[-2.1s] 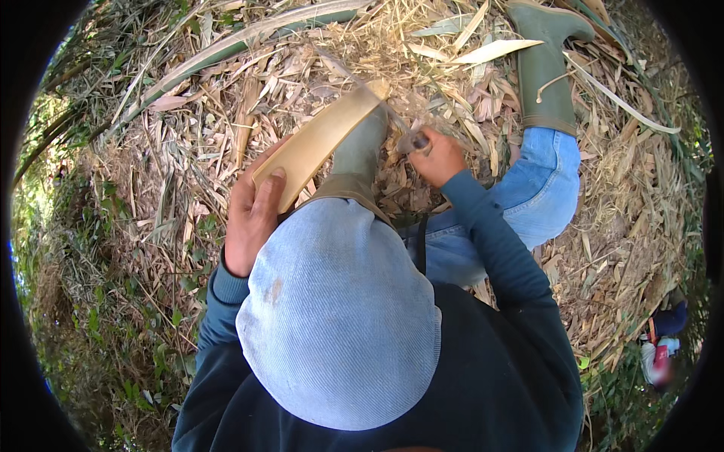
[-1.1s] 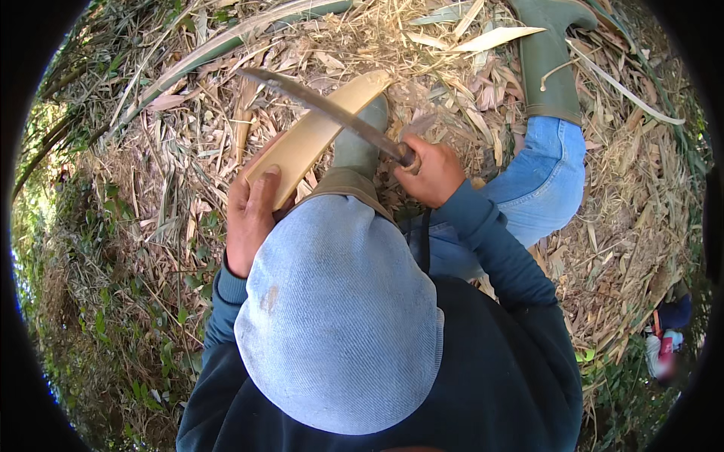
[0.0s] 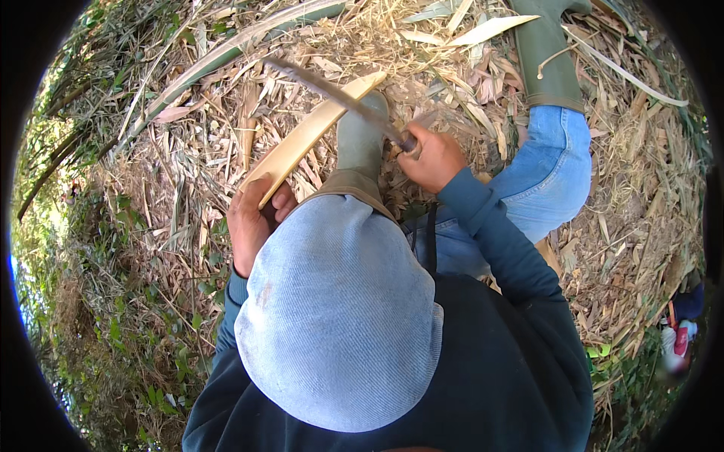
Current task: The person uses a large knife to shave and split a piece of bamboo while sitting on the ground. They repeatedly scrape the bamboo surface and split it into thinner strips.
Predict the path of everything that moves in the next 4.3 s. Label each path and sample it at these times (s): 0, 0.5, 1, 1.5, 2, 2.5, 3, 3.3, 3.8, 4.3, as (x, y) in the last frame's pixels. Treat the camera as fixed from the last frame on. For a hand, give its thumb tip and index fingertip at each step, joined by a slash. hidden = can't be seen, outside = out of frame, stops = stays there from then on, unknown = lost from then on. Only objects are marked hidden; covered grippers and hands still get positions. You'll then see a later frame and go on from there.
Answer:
pale tapered bamboo piece: (309, 131) (314, 125) (311, 130) (311, 132) (315, 135) (320, 132) (318, 136) (317, 136) (317, 139) (325, 136)
large machete knife: (345, 101) (309, 145) (371, 82) (377, 97) (345, 112) (290, 149) (345, 91) (355, 86) (349, 98) (354, 93)
left hand: (263, 177)/(276, 153) (253, 172)/(269, 155) (255, 173)/(267, 153) (271, 164)/(278, 136) (275, 166)/(282, 145) (282, 173)/(281, 153) (282, 174)/(286, 152) (285, 171)/(287, 148) (282, 176)/(286, 148) (286, 173)/(296, 138)
right hand: (404, 153)/(409, 139) (392, 181)/(395, 166) (407, 142)/(413, 132) (421, 154)/(428, 144) (412, 160)/(415, 143) (381, 182)/(390, 167) (399, 152)/(407, 140) (404, 147)/(410, 134) (409, 155)/(414, 146) (411, 142)/(419, 135)

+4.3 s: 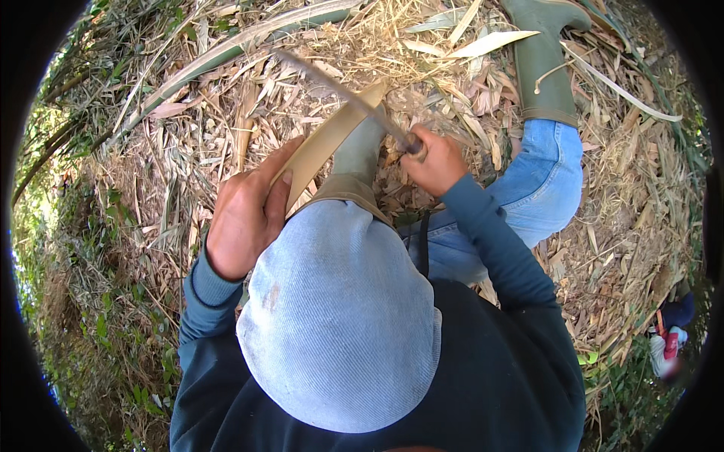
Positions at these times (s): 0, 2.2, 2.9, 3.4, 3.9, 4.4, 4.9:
pale tapered bamboo piece: (326, 140) (319, 142) (319, 140) (311, 147) (342, 159) (329, 139) (316, 136)
large machete knife: (353, 99) (364, 94) (367, 98) (318, 131) (378, 109) (401, 68) (397, 77)
left hand: (286, 175)/(297, 141) (281, 186)/(286, 177) (274, 188)/(274, 170) (271, 198)/(266, 189) (306, 182)/(315, 143) (310, 174)/(316, 131) (297, 167)/(300, 124)
right hand: (407, 150)/(415, 143) (403, 155)/(406, 144) (400, 158)/(405, 147) (389, 174)/(392, 154) (406, 161)/(408, 142) (427, 120)/(433, 111) (420, 139)/(426, 126)

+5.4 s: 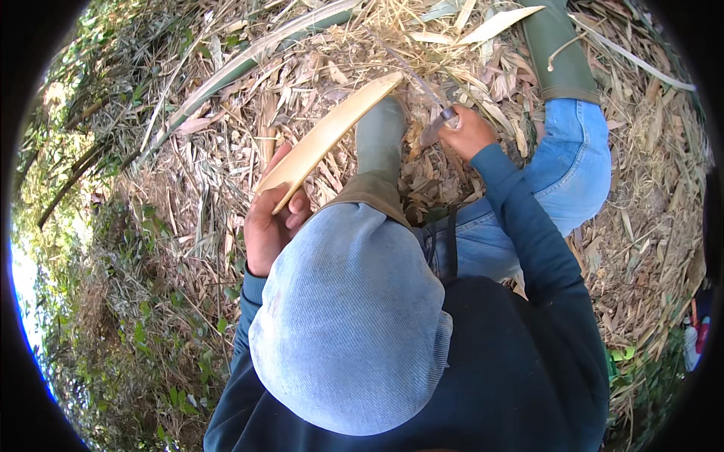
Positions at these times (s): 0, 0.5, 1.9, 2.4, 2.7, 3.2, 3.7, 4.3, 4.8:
pale tapered bamboo piece: (325, 134) (328, 129) (327, 129) (325, 129) (320, 127) (305, 111) (302, 110) (327, 137) (341, 144)
large machete knife: (421, 85) (367, 96) (353, 118) (390, 87) (374, 93) (392, 72) (404, 69) (431, 76) (387, 87)
left hand: (278, 180)/(287, 149) (273, 183)/(290, 157) (281, 175)/(288, 148) (281, 170)/(289, 143) (276, 166)/(286, 136) (255, 142)/(276, 113) (258, 136)/(278, 106) (290, 183)/(304, 158) (318, 183)/(327, 166)
right hand: (438, 130)/(447, 121) (418, 144)/(425, 134) (432, 154)/(435, 144) (433, 137)/(439, 130) (433, 142)/(437, 134) (435, 140)/(443, 128) (446, 128)/(452, 120) (459, 129)/(463, 123) (424, 138)/(433, 129)

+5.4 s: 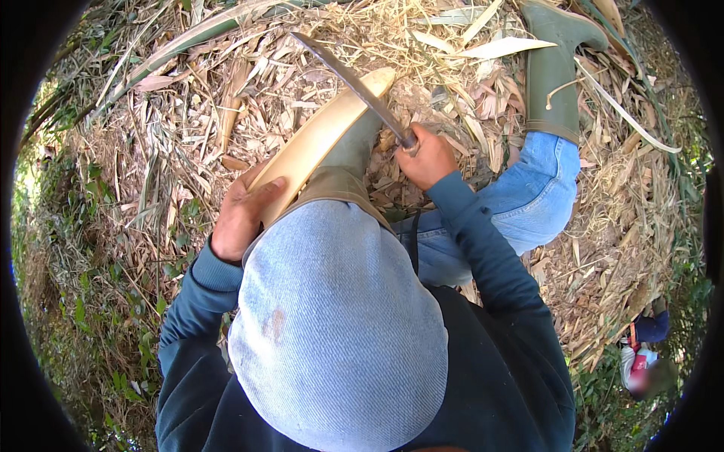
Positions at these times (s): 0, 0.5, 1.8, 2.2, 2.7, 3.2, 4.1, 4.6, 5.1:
pale tapered bamboo piece: (316, 138) (319, 129) (324, 132) (327, 132) (332, 123) (324, 125) stops
large machete knife: (360, 89) (393, 75) (338, 115) (355, 91) (409, 70) (389, 71) (399, 77) (401, 64) (403, 75)
left hand: (282, 181)/(294, 165) (270, 176)/(278, 193) (284, 177)/(295, 146) (285, 177)/(294, 145) (280, 171)/(296, 130) (273, 172)/(299, 124) stops
right hand: (402, 144)/(411, 139) (412, 127)/(421, 124) (401, 167)/(407, 158) (408, 143)/(415, 138) (422, 126)/(431, 126) (428, 133)/(437, 127) stops

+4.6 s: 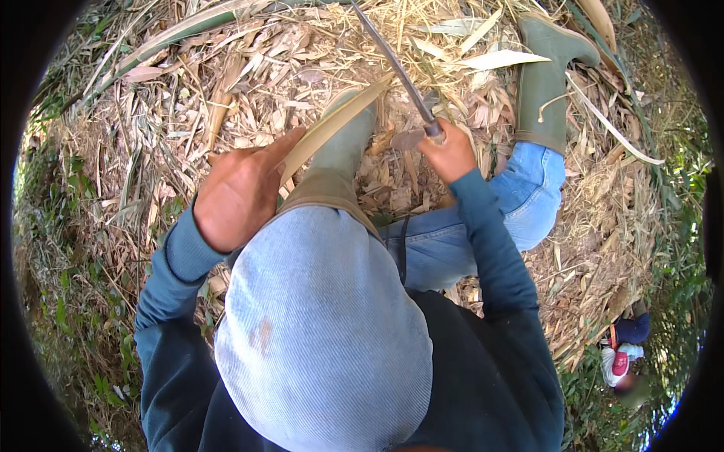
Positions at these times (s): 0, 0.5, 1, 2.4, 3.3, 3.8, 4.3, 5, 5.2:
large machete knife: (398, 70) (399, 82) (416, 83) (370, 101) (369, 99) (348, 113) (376, 107) (372, 95) (349, 104)
left hand: (275, 172)/(302, 130) (276, 174)/(304, 129) (277, 170)/(289, 148) (286, 176)/(294, 167) (274, 186)/(280, 169) (274, 184)/(281, 171) stops
right hand: (422, 140)/(428, 131) (418, 139)/(427, 136) (425, 142)/(429, 142) (415, 153)/(422, 150) (405, 163)/(412, 155) (400, 175)/(409, 168) (409, 156)/(417, 148) (408, 150)/(415, 145) (406, 165)/(412, 156)

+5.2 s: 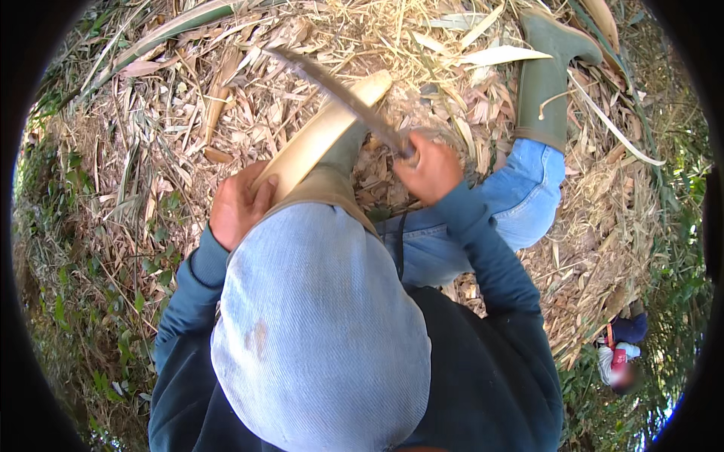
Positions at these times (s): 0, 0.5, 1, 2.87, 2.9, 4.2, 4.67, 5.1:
pale tapered bamboo piece: (317, 136) (318, 137) (318, 133) (298, 145) stops
large machete knife: (345, 98) (379, 90) (400, 81) (367, 88) (375, 80) (352, 101) (369, 97) (367, 94)
left hand: (271, 177)/(275, 171) (272, 177)/(274, 168) (276, 176)/(276, 174) (296, 151)/(301, 150) (295, 149)/(299, 149) (296, 152)/(300, 161) stops
right hand: (403, 160)/(409, 151) (408, 149)/(416, 143) (420, 140)/(427, 135) (403, 138)/(412, 136) (405, 133)/(414, 132) (412, 140)/(423, 135) (411, 144)/(422, 141) (417, 138)/(428, 135)

